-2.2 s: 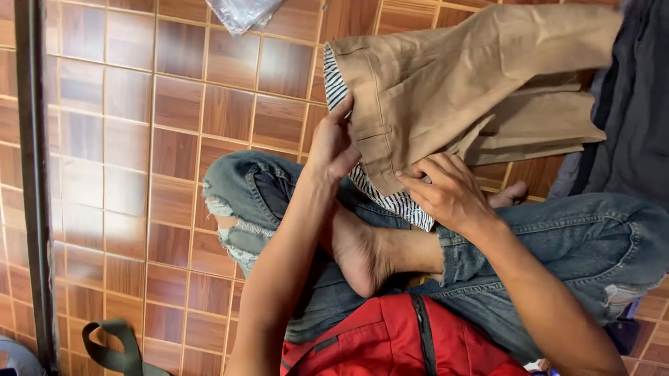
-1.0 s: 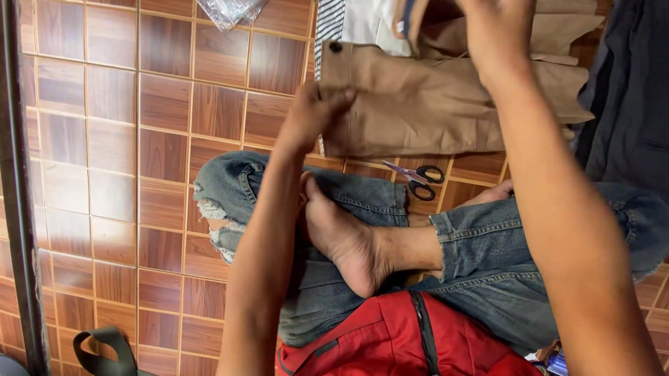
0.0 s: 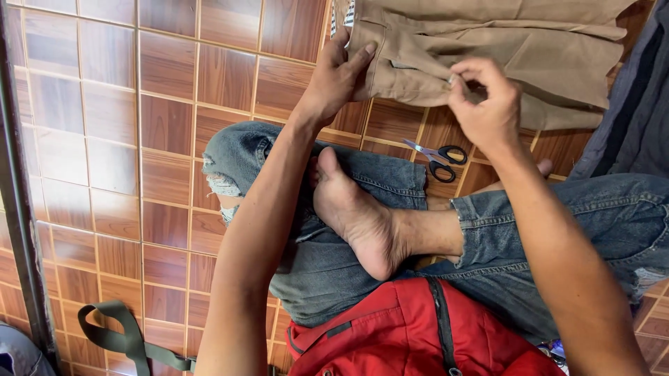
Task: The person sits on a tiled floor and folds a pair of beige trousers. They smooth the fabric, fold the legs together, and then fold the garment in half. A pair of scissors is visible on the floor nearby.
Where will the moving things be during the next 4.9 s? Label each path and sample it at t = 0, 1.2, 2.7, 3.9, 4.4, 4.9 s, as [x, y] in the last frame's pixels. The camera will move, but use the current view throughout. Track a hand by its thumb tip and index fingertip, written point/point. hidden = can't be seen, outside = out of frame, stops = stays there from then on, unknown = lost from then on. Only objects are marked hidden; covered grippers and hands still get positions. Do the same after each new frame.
beige trousers: [476, 52] [479, 49] [483, 49] [485, 33] [484, 54] [492, 46]
left hand: [370, 47]/[370, 41] [391, 70]/[378, 6] [399, 75]/[403, 49] [407, 107]/[410, 82] [406, 48]/[381, 58] [390, 40]/[370, 42]
right hand: [457, 80]/[458, 64] [466, 88]/[478, 56] [468, 67]/[459, 78] [450, 79]/[449, 74] [538, 50]/[521, 60] [575, 29]/[556, 55]

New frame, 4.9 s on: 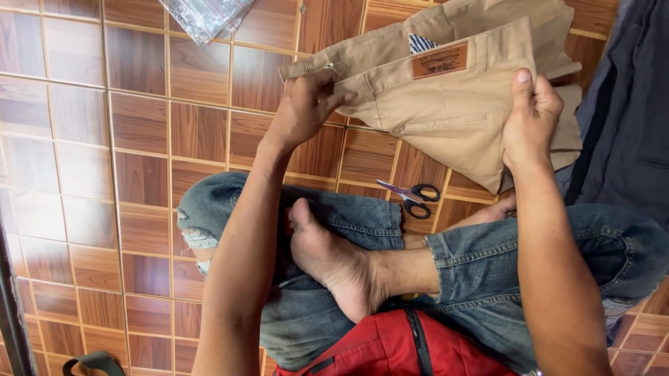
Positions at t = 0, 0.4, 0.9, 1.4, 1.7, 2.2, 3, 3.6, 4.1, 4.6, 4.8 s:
beige trousers: [450, 94] [451, 94] [449, 98] [454, 94] [462, 81] [492, 92] [442, 109] [448, 95] [442, 85] [445, 84] [444, 90]
left hand: [354, 94]/[337, 96] [340, 57]/[313, 33] [384, 120]/[374, 71] [339, 68]/[322, 77] [312, 58]/[289, 39] [348, 79]/[348, 33] [339, 108]/[325, 100] [397, 128]/[405, 87] [403, 122]/[410, 80] [406, 114]/[402, 68] [404, 116]/[402, 69]
right hand: [524, 75]/[511, 96] [518, 83]/[510, 92] [502, 92]/[505, 88] [529, 71]/[511, 75] [573, 65]/[543, 68] [568, 119]/[580, 84] [517, 110]/[532, 99] [436, 139]/[431, 103] [425, 105]/[428, 61] [436, 85]/[422, 40] [437, 97]/[429, 61]

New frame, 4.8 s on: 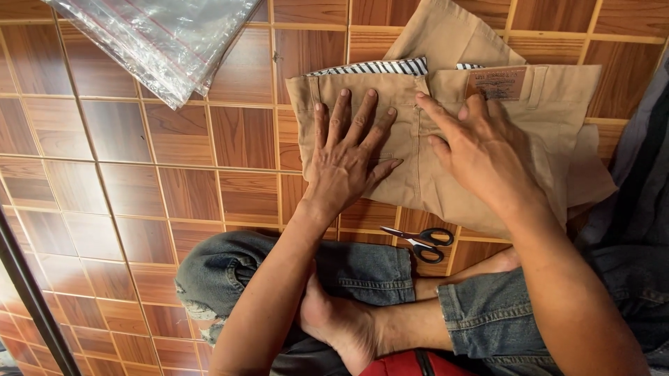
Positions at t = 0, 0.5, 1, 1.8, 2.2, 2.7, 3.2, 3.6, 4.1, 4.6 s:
beige trousers: [444, 131] [441, 135] [436, 134] [441, 143] [434, 150] [437, 151] [427, 151] [428, 146] [437, 136] [435, 146]
left hand: [399, 161]/[394, 109] [401, 162]/[400, 119] [397, 162]/[404, 120] [397, 169]/[405, 126] [400, 166]/[403, 124] [330, 154]/[312, 143] [317, 141]/[289, 137] [300, 171]/[283, 162] [451, 193]/[455, 174] [450, 190]/[444, 196]
right hand: [437, 138]/[426, 96] [434, 138]/[424, 95] [409, 114]/[425, 101] [428, 107]/[427, 106] [425, 110]/[423, 101] [419, 127]/[408, 117] [454, 204]/[462, 148] [484, 198]/[486, 149] [492, 184]/[499, 162] [489, 173]/[492, 186]

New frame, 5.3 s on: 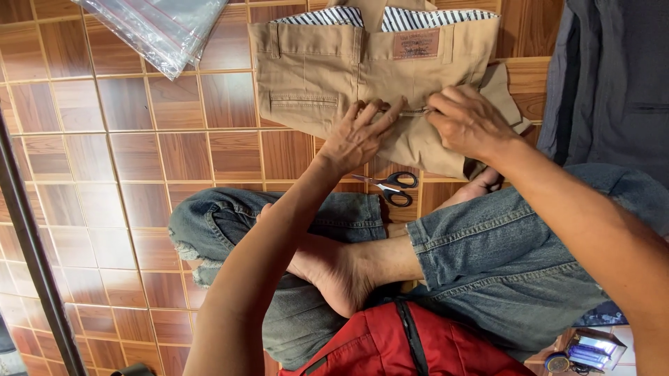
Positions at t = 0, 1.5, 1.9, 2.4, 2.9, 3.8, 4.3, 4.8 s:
beige trousers: [382, 84] [375, 67] [387, 69] [382, 66] [395, 62] [385, 62] [415, 74] [431, 92]
left hand: [383, 126]/[395, 118] [292, 112]/[292, 93] [304, 108]/[301, 103] [298, 105]/[297, 101] [295, 95]/[300, 100] [276, 83]/[270, 69] [397, 160]/[434, 128] [412, 174]/[405, 138]
right hand: [438, 107]/[440, 121] [383, 92]/[373, 73] [336, 106]/[335, 98] [335, 101]/[330, 106] [343, 94]/[329, 101] [343, 103]/[334, 93] [469, 80]/[441, 77] [457, 147]/[459, 127]

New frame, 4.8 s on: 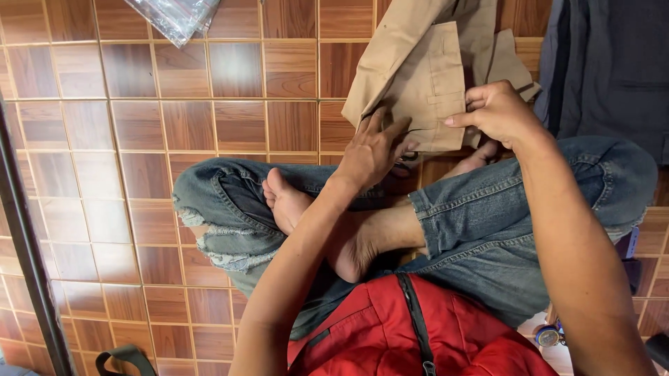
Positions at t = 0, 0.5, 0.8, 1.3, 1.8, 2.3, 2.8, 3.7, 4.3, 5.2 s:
left hand: [410, 151]/[403, 117] [415, 138]/[416, 112] [426, 133]/[418, 117] [379, 91]/[380, 90] [385, 117]/[366, 133] [356, 101]/[371, 97] [346, 102]/[376, 92] [389, 106]/[390, 105] [372, 118]/[378, 104] [368, 111]/[372, 109]
right hand: [452, 126]/[453, 109] [434, 128]/[436, 95] [440, 122]/[433, 83] [441, 122]/[431, 80] [435, 116]/[434, 87] [448, 114]/[449, 91] [444, 86]/[464, 51] [403, 94]/[402, 92] [278, 132]/[263, 83] [464, 62]/[458, 59]

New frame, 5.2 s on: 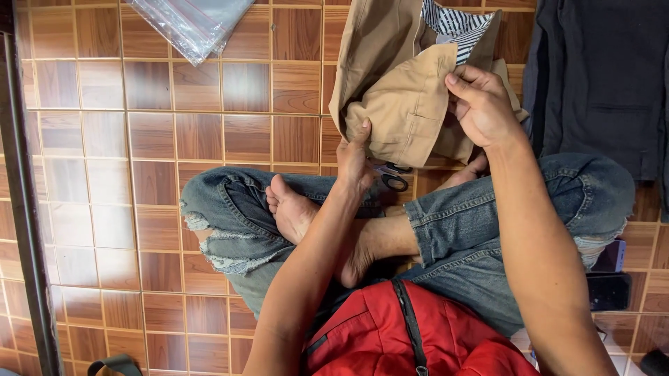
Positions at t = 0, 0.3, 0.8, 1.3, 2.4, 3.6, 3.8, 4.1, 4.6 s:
beige trousers: [413, 89] [414, 89] [407, 84] [419, 76] [430, 82] [423, 53] [419, 54] [420, 58] [412, 56]
left hand: [366, 123]/[369, 123] [366, 123]/[361, 126] [353, 105]/[358, 101] [333, 77]/[357, 71] [334, 100]/[347, 90] [351, 76]/[360, 80] [347, 72]/[356, 90] [347, 72]/[361, 91] [326, 56]/[337, 54]
right hand: [451, 80]/[446, 78] [451, 80]/[447, 78] [425, 97]/[405, 78] [463, 101]/[452, 66] [442, 37]/[462, 49] [403, 39]/[403, 47] [401, 39]/[402, 55] [410, 32]/[410, 52] [415, 48]/[414, 23]

